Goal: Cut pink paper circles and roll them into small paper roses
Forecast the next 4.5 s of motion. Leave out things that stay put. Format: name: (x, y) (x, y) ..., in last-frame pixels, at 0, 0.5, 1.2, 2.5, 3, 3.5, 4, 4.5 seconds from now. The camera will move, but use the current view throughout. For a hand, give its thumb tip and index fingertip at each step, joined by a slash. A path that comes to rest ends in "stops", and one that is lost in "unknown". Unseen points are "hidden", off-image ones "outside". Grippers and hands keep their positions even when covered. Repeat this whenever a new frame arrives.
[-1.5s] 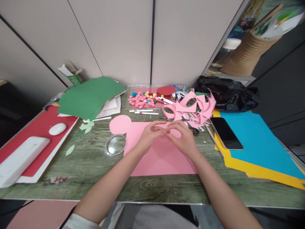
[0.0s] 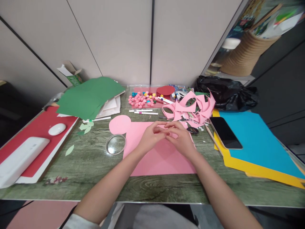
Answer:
right hand: (165, 134)/(162, 134) (166, 134)/(167, 135) (167, 133)/(166, 133) (166, 134)/(162, 133) (167, 133)/(167, 134) (166, 134)/(164, 133) (167, 133)/(165, 123) (167, 134)/(163, 122)

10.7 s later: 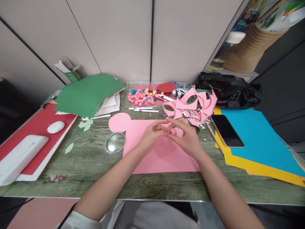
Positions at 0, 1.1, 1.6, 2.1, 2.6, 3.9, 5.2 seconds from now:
left hand: (168, 133)/(170, 122) (169, 135)/(171, 122) (170, 135)/(172, 122) (171, 135)/(172, 122) (170, 133)/(170, 122) (169, 138)/(168, 129) (169, 137)/(168, 128)
right hand: (167, 133)/(165, 118) (168, 135)/(166, 118) (168, 133)/(167, 116) (167, 133)/(167, 116) (167, 132)/(166, 118) (165, 136)/(159, 126) (165, 136)/(162, 124)

